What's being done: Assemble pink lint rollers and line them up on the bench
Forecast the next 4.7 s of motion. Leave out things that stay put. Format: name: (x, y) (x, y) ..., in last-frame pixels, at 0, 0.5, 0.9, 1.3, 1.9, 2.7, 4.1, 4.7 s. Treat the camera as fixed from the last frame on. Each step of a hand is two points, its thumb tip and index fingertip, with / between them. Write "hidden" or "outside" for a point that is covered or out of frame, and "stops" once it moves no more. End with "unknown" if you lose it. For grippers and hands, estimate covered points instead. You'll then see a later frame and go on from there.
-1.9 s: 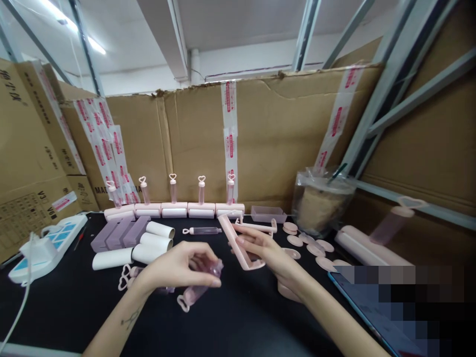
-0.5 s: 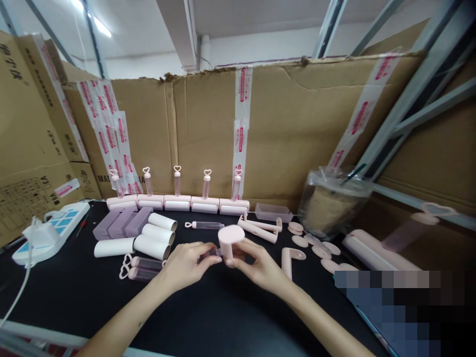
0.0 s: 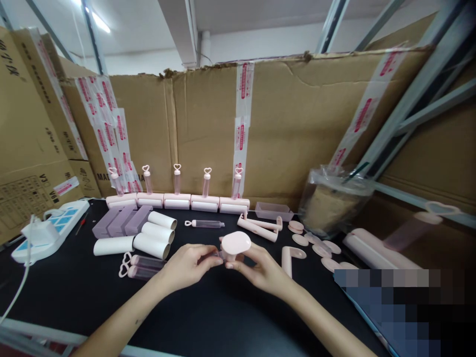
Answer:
translucent purple handle with heart loop: (213, 257) (195, 276) (206, 251) (209, 250) (207, 255) (210, 293) (205, 289) (205, 289)
pink roller frame: (234, 248) (236, 249) (232, 242) (230, 245) (229, 254) (240, 272) (237, 277) (237, 277)
white adhesive roll: (150, 246) (150, 246) (150, 246) (150, 246) (150, 246) (150, 246) (196, 252) (218, 268)
round pink end cap: (300, 240) (300, 240) (300, 240) (300, 240) (300, 240) (300, 240) (295, 229) (228, 241)
left hand: (220, 256)/(222, 258) (221, 252)/(219, 267) (218, 257)/(216, 243) (214, 257)/(215, 242) (217, 257)/(219, 257) (223, 280)/(215, 276) (199, 252)/(196, 232) (226, 269)/(218, 239)
right hand: (228, 264)/(219, 249) (229, 266)/(220, 253) (233, 253)/(225, 227) (226, 256)/(220, 242) (229, 259)/(216, 247) (228, 258)/(228, 265) (299, 229)/(293, 225) (234, 250)/(225, 238)

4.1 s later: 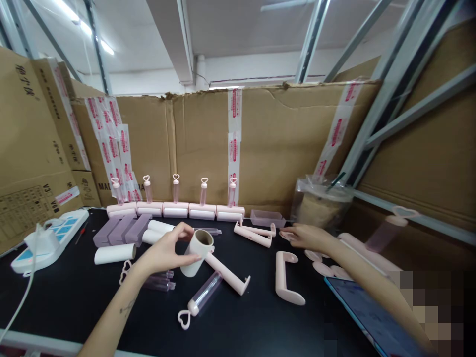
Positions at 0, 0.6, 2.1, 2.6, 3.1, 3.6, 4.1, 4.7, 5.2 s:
pink roller frame: (227, 275) (227, 275) (227, 275) (227, 275) (227, 275) (227, 275) (227, 275) (226, 267) (225, 256)
white adhesive roll: (196, 253) (216, 269) (210, 261) (208, 249) (215, 250) (217, 258) (217, 251) (240, 233) (244, 233)
round pink end cap: (287, 235) (224, 244) (200, 237) (193, 236) (198, 244) (202, 242) (202, 236) (220, 221) (220, 222)
round pink end cap: (285, 230) (285, 230) hidden (236, 242) (230, 253) (229, 271) (230, 264) (259, 245) (267, 241)
left hand: (199, 256)/(195, 237) (224, 271)/(216, 244) (206, 241)/(195, 239) (197, 234)/(191, 241) (202, 239)/(195, 247) (205, 241)/(198, 248) (204, 237)/(199, 243) (220, 270)/(212, 244) (223, 271)/(208, 239)
right hand: (291, 235)/(285, 231) (230, 253)/(222, 242) unknown

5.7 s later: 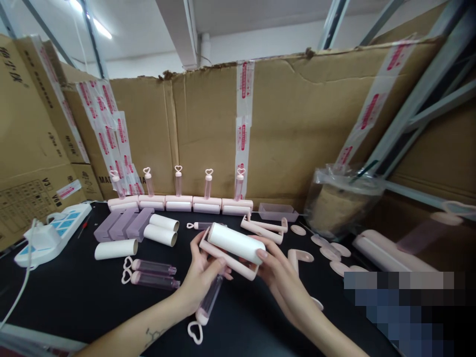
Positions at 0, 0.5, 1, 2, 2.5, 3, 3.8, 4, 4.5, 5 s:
translucent purple handle with heart loop: (211, 296) (222, 310) (233, 319) (229, 316) (232, 319) (231, 323) (221, 313) (221, 313) (216, 295) (208, 293)
pink roller frame: (227, 261) (230, 271) (237, 278) (231, 270) (234, 275) (234, 279) (222, 269) (223, 269) (226, 254) (222, 257)
white adhesive roll: (237, 243) (237, 248) (245, 253) (226, 253) (228, 258) (229, 261) (220, 253) (221, 253) (228, 240) (228, 240)
round pink end cap: (210, 233) (212, 242) (217, 253) hidden hidden hidden hidden hidden hidden hidden
left hand: (226, 259)/(208, 234) (210, 239)/(211, 240) (213, 241)/(210, 249) (220, 252)/(215, 242) (222, 256)/(216, 246) (223, 257)/(216, 250) (215, 251)/(209, 244) (215, 251)/(211, 243) (230, 272)/(232, 262) (228, 267)/(226, 264)
right hand: (258, 247)/(249, 237) (256, 245)/(246, 237) (266, 248)/(254, 234) (254, 247)/(239, 242) (251, 251)/(252, 253) (253, 252)/(265, 260) (241, 270)/(241, 246) (241, 269)/(241, 243) (249, 254)/(248, 234) (254, 202)/(254, 197)

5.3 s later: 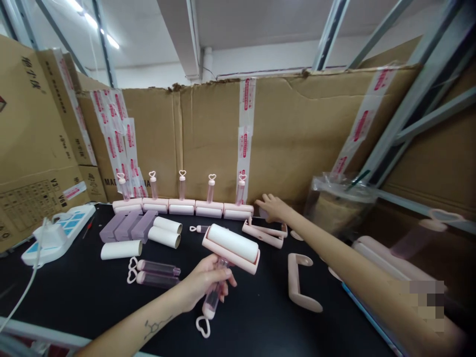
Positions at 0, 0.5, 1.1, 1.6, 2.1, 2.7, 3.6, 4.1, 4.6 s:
translucent purple handle with heart loop: (213, 292) (211, 282) (213, 279) (212, 281) (221, 282) (285, 188) (278, 193) (275, 196) (275, 196)
pink roller frame: (230, 256) (228, 255) (230, 259) (228, 258) (221, 245) (275, 203) (273, 209) stops
white adhesive roll: (234, 243) (235, 243) (237, 246) (234, 248) (222, 233) (272, 211) (272, 216) stops
translucent purple roller cover: (269, 214) (253, 222) (244, 237) (237, 245) (222, 231) (272, 213) (272, 218) stops
translucent purple handle with heart loop: (158, 281) (158, 281) (158, 281) (158, 281) (158, 281) (158, 281) (158, 281) (158, 281) (176, 280)
left hand: (235, 269)/(230, 266) (232, 265)/(229, 260) (233, 266)/(232, 262) (233, 265)/(231, 264) (228, 254)/(230, 256) (233, 260)/(250, 290) (238, 270)/(247, 291) (193, 256)/(194, 248) (179, 288)/(184, 281)
right hand: (255, 205)/(255, 199) (272, 220)/(277, 215) (259, 248)/(259, 238) (251, 253)/(252, 245) (232, 304)/(207, 303) (287, 180)/(286, 173) unknown

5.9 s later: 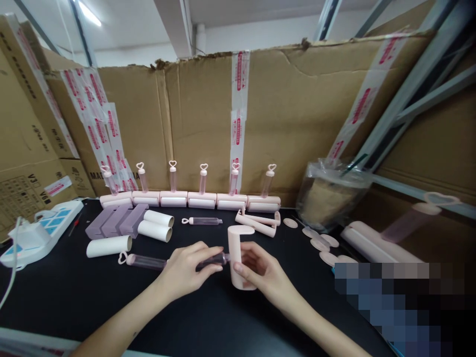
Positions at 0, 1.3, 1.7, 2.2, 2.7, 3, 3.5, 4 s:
translucent purple handle with heart loop: (207, 261) (215, 262) (218, 278) stops
pink roller frame: (237, 258) (242, 261) (245, 272) (249, 281) stops
white adhesive roll: (155, 231) (155, 231) (157, 233) (173, 232) (198, 256) (203, 255) (209, 258) (209, 257)
round pink end cap: (291, 223) (291, 223) (291, 223) (295, 224) (290, 222) (269, 218) (225, 251) (224, 252)
left hand: (219, 266)/(223, 250) (189, 238)/(201, 229) (155, 239)/(166, 226) (174, 237)/(181, 227) (199, 259)/(210, 246) (207, 260)/(217, 239) (219, 267)/(221, 244) (218, 267)/(222, 241)
right hand: (233, 263)/(233, 250) (235, 253)/(233, 249) (237, 259)/(239, 268) (290, 219)/(287, 221) (290, 220)/(282, 215) (266, 219)/(267, 214) (228, 261)/(230, 249) (230, 261)/(226, 246)

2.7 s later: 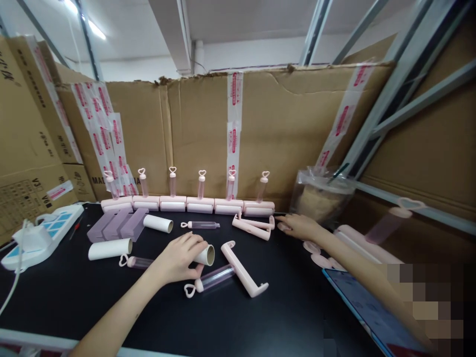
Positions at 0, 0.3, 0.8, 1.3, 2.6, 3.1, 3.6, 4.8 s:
white adhesive roll: (199, 253) (204, 252) (209, 254) (209, 253) (203, 237) (205, 238) (214, 237) (227, 246)
round pink end cap: (283, 226) (262, 220) (223, 249) (222, 251) (182, 226) (183, 234) (190, 238) hidden
round pink end cap: (299, 234) (299, 234) (299, 234) (299, 234) (305, 239) (295, 241) (239, 239) (240, 229)
left hand: (199, 260)/(209, 247) (206, 260)/(215, 240) (217, 266)/(219, 244) (216, 267)/(219, 242) (186, 227)/(181, 224) (189, 230)/(191, 222) (196, 232)/(197, 232) (220, 258)/(212, 253)
right hand: (284, 224)/(277, 219) (260, 221)/(261, 217) (226, 261)/(227, 249) (227, 260)/(224, 247) (296, 240)/(304, 242) (284, 231)/(276, 227) (242, 240)/(240, 238) (235, 249)/(240, 228)

